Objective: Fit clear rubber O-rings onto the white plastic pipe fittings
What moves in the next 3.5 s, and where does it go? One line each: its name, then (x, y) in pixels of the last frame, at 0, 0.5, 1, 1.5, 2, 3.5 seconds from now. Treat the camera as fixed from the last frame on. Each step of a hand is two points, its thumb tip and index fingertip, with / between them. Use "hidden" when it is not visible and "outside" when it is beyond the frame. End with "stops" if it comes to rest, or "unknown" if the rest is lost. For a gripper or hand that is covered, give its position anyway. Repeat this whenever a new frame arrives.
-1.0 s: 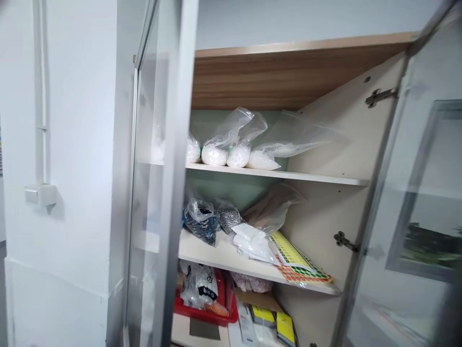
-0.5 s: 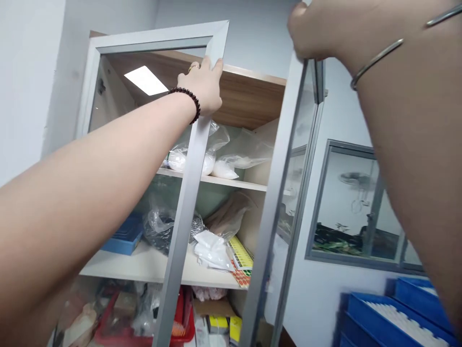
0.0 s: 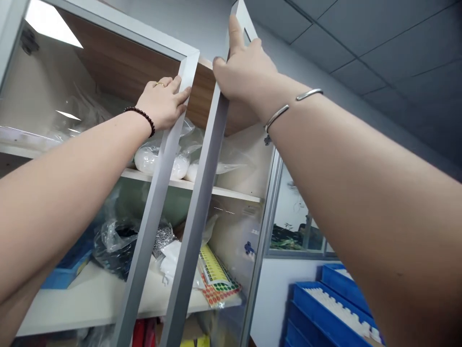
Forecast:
aluminum-framed glass cabinet door: (72, 222) (73, 224) (71, 219) (74, 219) (71, 219) (68, 207)
aluminum-framed glass cabinet door: (220, 236) (216, 235) (217, 236) (216, 236) (216, 233) (217, 225)
left hand: (193, 105)/(197, 89) (177, 119)/(183, 102) (179, 120)/(183, 103) (178, 119)/(181, 102) (179, 120)/(184, 104) (131, 236)/(160, 241)
right hand: (218, 57)/(232, 15) (190, 89)/(200, 66) (184, 101)/(191, 82) (183, 103)/(191, 88) (181, 108)/(185, 92) (162, 172)/(168, 133)

